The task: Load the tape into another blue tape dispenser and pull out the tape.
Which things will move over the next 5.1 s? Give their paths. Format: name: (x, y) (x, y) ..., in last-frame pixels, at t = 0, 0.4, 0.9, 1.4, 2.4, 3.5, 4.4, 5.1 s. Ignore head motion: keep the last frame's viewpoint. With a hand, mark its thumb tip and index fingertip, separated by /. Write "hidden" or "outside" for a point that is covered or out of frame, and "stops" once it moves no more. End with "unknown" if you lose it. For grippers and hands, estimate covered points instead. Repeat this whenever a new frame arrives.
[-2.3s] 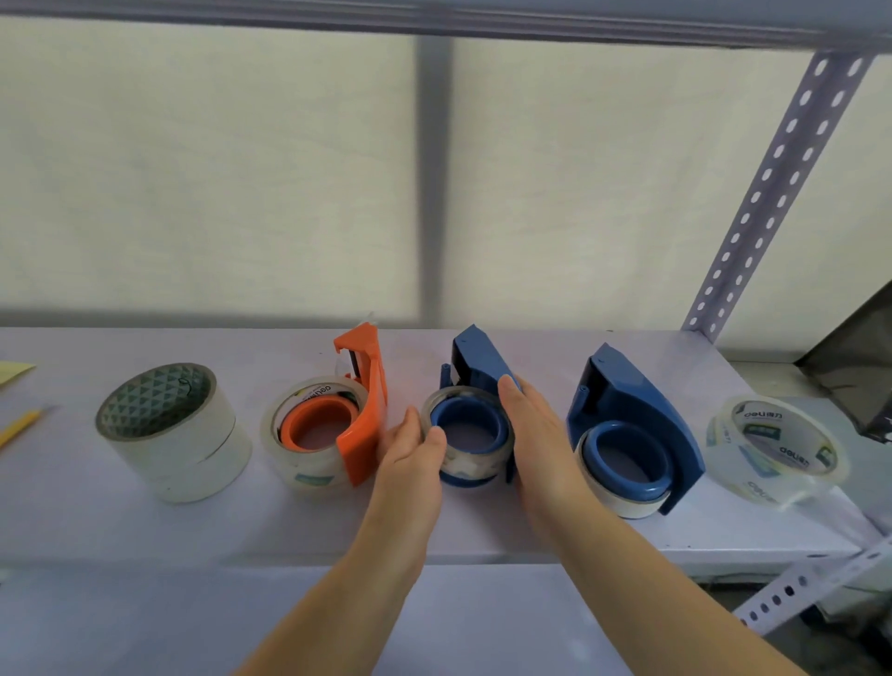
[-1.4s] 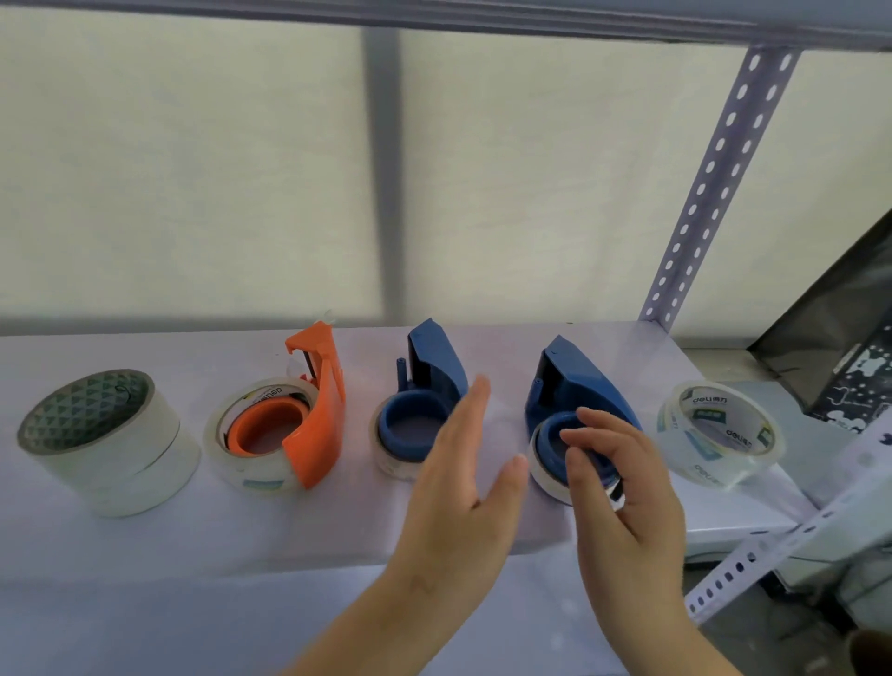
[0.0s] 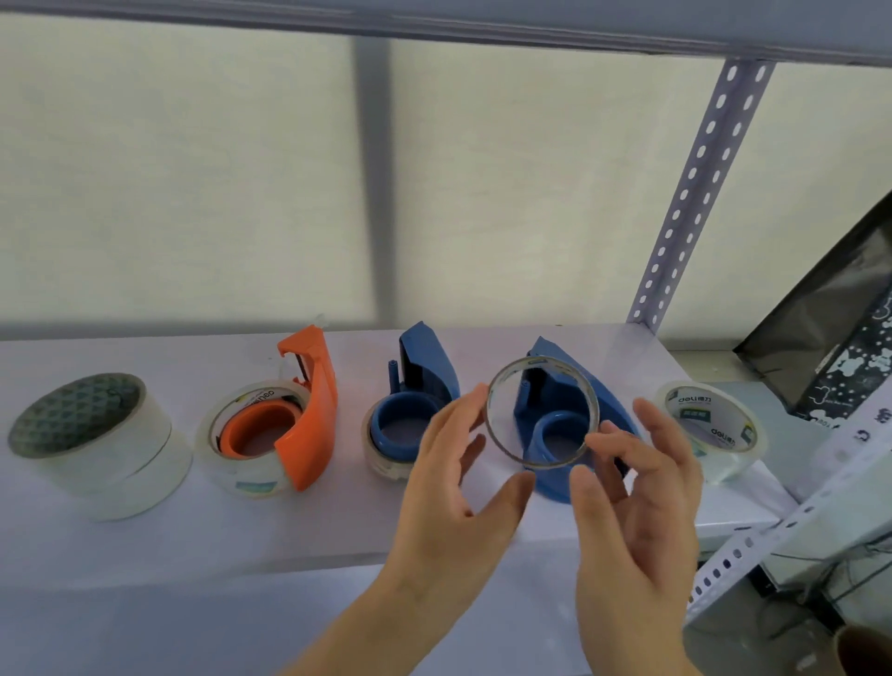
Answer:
thin white tape roll: (542, 413) (409, 389) (116, 373) (110, 401) (113, 392) stops
clear packing tape roll: (711, 431) (711, 431) (711, 431) (711, 431) (711, 431) (713, 424) (581, 419) (577, 437)
left hand: (534, 481)/(503, 383) (380, 452)/(347, 352) outside outside/(9, 393) (162, 336)/(114, 268) (774, 455)/(690, 417) (641, 588)/(543, 443) (613, 582)/(541, 465)
right hand: (571, 467)/(590, 442) (455, 438)/(458, 414) (85, 439)/(120, 379) (38, 447)/(106, 415) (370, 322)/(366, 292) (690, 454)/(711, 452) (562, 486)/(582, 465) (560, 509)/(587, 485)

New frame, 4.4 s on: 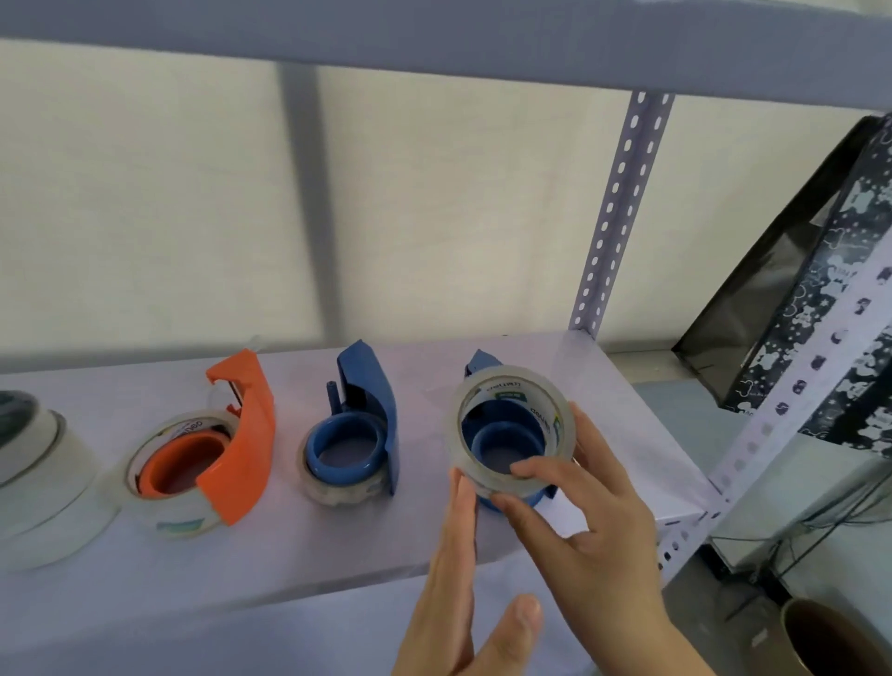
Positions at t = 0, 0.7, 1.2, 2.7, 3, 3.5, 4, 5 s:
clear packing tape roll: (511, 431) (514, 447) (514, 446) (512, 467) (523, 474) (534, 505) (530, 516) (494, 522)
large blue tape dispenser: (505, 425) (505, 425) (505, 425) (512, 425) (521, 429) (522, 445) (520, 452) (504, 441)
left hand: (554, 599)/(469, 460) (535, 594)/(471, 481) (497, 542)/(501, 502) (503, 496)/(460, 431) (498, 504)/(481, 451) (485, 453)/(483, 416) (458, 463)/(460, 477) (512, 500)/(529, 491)
right hand: (491, 500)/(509, 478) (497, 521)/(523, 495) (565, 488)/(555, 438) (536, 448)/(557, 480) (549, 470)/(553, 471) (553, 494)/(541, 476) (544, 500)/(532, 478) (567, 469)/(549, 453)

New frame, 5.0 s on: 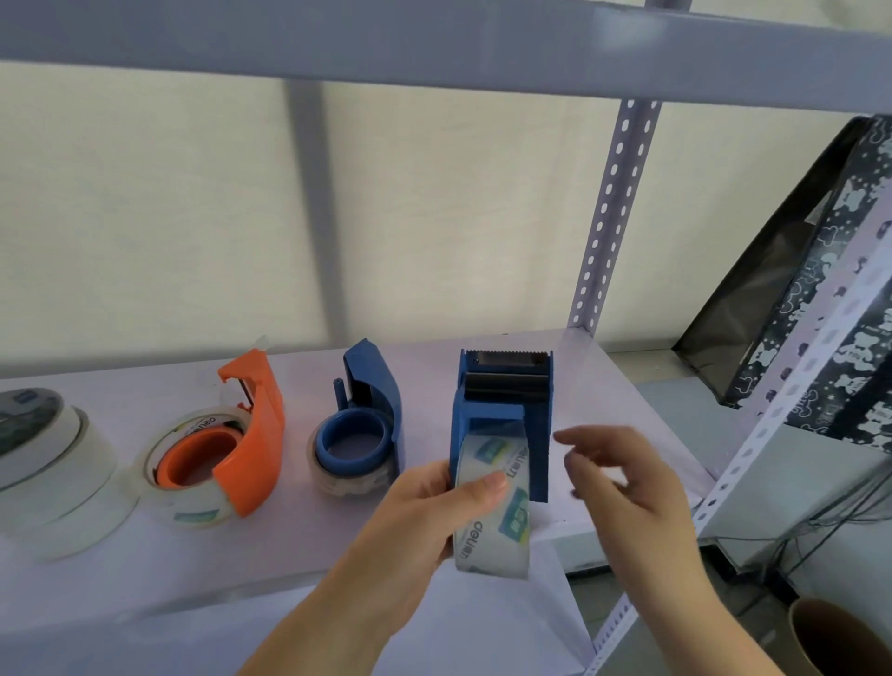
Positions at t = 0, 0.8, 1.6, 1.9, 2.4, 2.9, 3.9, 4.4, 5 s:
clear packing tape roll: (493, 505) (496, 521) (508, 516) (509, 518) (515, 528) (517, 538) (478, 539) (485, 514) (523, 450)
large blue tape dispenser: (503, 432) (506, 448) (497, 447) (498, 446) (495, 452) (502, 465) (511, 471) (515, 456) (538, 416)
left hand: (511, 485)/(527, 478) (521, 499)/(523, 486) (535, 543)/(517, 492) (528, 551)/(520, 494) (554, 561)/(537, 502) (561, 618)/(542, 532) (507, 586)/(513, 500) (485, 551)/(503, 498) (488, 456)/(485, 440)
right hand: (564, 458)/(547, 443) (528, 435)/(524, 441) (524, 416)/(523, 429) (528, 412)/(528, 420) (525, 384)/(527, 390) (539, 338)/(543, 346) (549, 413)/(540, 401) (564, 413)/(530, 417) (562, 375)/(532, 383)

